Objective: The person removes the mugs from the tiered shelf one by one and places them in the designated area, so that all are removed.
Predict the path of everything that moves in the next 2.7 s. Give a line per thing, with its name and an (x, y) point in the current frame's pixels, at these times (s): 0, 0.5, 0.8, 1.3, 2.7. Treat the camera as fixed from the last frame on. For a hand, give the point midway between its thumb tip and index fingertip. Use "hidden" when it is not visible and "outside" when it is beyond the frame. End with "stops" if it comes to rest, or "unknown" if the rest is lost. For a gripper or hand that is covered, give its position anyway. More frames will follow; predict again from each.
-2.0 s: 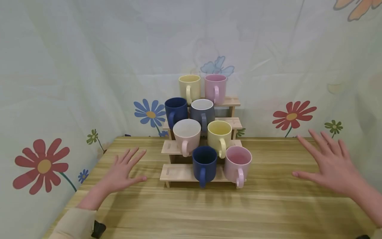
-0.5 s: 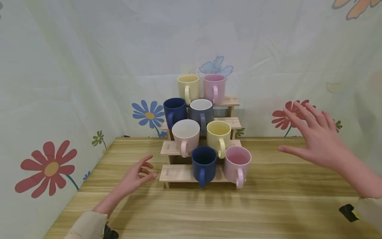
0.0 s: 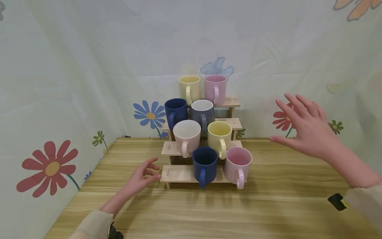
right hand: (268, 121) (261, 110) (256, 103) (244, 93) (191, 85)

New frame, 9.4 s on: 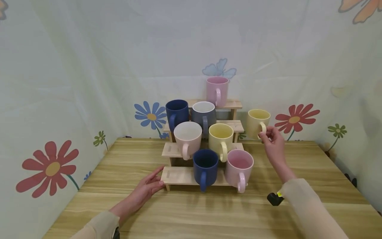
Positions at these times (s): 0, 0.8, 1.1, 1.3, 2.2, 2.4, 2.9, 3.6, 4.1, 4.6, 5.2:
pale yellow mug: (257, 123) (254, 138) (253, 138) stops
right hand: (256, 131) (251, 143) (250, 144) (251, 143) (248, 143) (248, 143) (249, 141) (255, 126) (255, 112) (243, 99) (223, 96)

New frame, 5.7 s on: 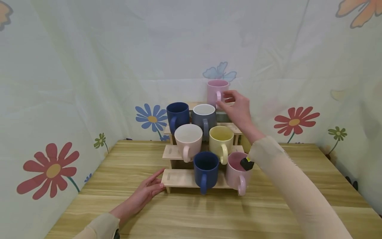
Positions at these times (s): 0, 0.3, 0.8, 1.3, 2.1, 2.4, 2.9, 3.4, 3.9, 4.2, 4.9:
pink mug: (217, 94) (217, 94) (217, 93) (219, 94) (237, 90) (247, 91) (263, 92) (274, 99) (279, 112) (279, 120) (274, 132)
right hand: (215, 97) (213, 99) (213, 99) (216, 98) (235, 95) (245, 96) (261, 99) (273, 106) (279, 120) (278, 127) (273, 138)

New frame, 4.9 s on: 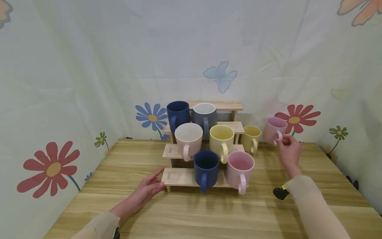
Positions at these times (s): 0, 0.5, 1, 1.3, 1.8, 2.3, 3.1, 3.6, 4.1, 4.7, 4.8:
pink mug: (275, 131) (274, 137) (272, 139) stops
right hand: (273, 137) (272, 142) (271, 145) (271, 146) (274, 145) (274, 145) (278, 122) (265, 108) (243, 101) (217, 111) (214, 114)

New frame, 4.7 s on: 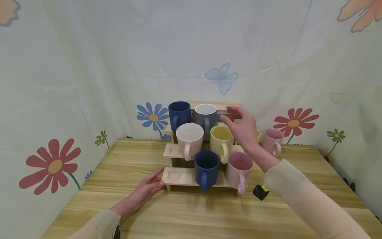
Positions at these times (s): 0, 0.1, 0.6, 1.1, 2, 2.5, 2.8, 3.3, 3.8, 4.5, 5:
right hand: (219, 112) (215, 115) (206, 123) (203, 125) (201, 125) (202, 124) (200, 119) (190, 116) (177, 114) (170, 120) (169, 121)

